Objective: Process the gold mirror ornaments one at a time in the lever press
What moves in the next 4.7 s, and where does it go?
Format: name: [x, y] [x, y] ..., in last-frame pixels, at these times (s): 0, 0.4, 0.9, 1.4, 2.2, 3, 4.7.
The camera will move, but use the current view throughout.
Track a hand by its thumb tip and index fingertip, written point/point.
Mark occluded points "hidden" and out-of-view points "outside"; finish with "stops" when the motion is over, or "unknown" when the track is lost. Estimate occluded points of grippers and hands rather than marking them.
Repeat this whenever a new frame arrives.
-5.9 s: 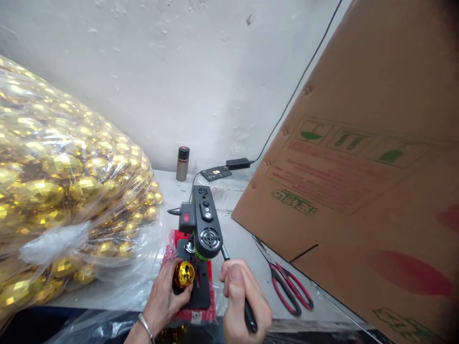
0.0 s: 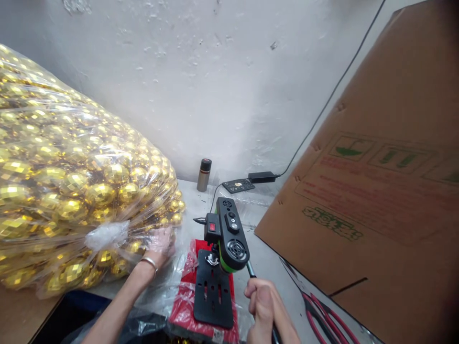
gold mirror ball ornament: hidden [176, 271] [187, 275] [203, 277] [211, 282] [215, 286] [216, 286]
left hand: [174, 239]/[175, 234] [175, 265]/[177, 267] [186, 263]/[189, 265] [207, 274]/[198, 265] [215, 292]/[208, 267] [222, 294]/[216, 273] [222, 297]/[216, 274]
right hand: [263, 285]/[249, 313] [265, 280]/[255, 313] [262, 275]/[251, 304] [264, 280]/[252, 304] [263, 281]/[250, 305] [265, 285]/[251, 309] [259, 310]/[238, 324]

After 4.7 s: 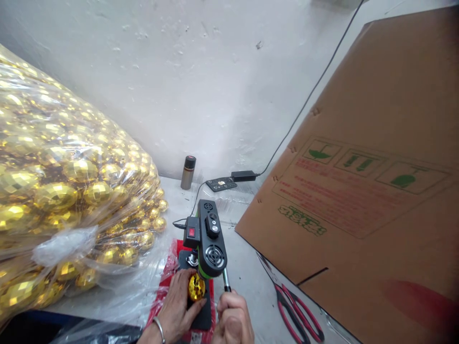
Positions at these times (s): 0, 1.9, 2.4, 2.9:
gold mirror ball ornament: hidden hidden [160, 279] [187, 283]
metal press lever with black grip: [229, 302] hidden [241, 299] [242, 299]
left hand: [201, 297]/[197, 274] [162, 232]/[157, 240] [154, 271]/[158, 259] [190, 289]/[185, 267]

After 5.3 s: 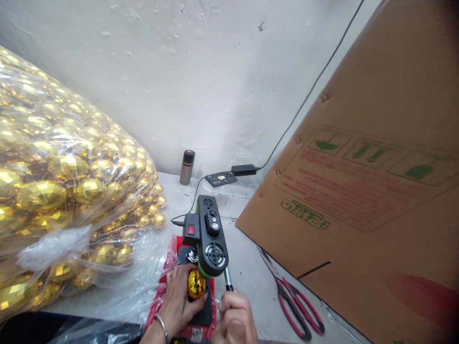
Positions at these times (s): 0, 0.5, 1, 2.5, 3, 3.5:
gold mirror ball ornament: [196, 284] [196, 283] [196, 283] [177, 310] hidden hidden
metal press lever with black grip: hidden hidden [231, 301] [242, 305] [240, 305] [238, 305]
left hand: [201, 292]/[197, 276] [199, 292]/[196, 276] [200, 292]/[196, 275] [188, 318]/[179, 288] [146, 255]/[155, 249] [170, 233]/[166, 224]

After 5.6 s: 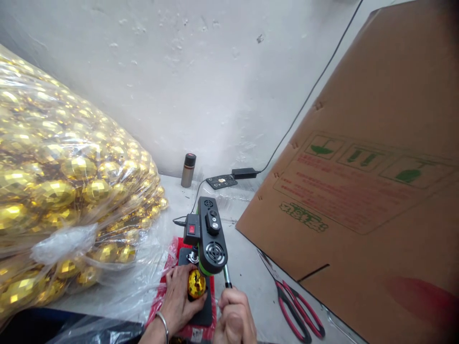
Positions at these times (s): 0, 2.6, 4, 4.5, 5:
gold mirror ball ornament: hidden [156, 275] [195, 284] stops
metal press lever with black grip: [231, 298] [236, 299] [243, 298] [237, 298] [231, 298]
left hand: [200, 294]/[197, 272] [157, 268]/[159, 268] [197, 291]/[193, 270] [197, 293]/[196, 276] [197, 292]/[196, 277]
right hand: [239, 311]/[217, 328] [237, 291]/[223, 325] [243, 284]/[229, 311] unknown

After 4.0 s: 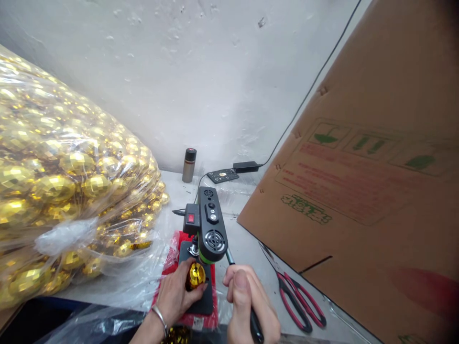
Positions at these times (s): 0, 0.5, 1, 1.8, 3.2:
metal press lever with black grip: [240, 286] [234, 287] [230, 287] [228, 288] [234, 288]
left hand: [198, 282]/[194, 262] [198, 284]/[197, 268] [199, 283]/[197, 268] [198, 281]/[197, 268] [152, 292]/[164, 279]

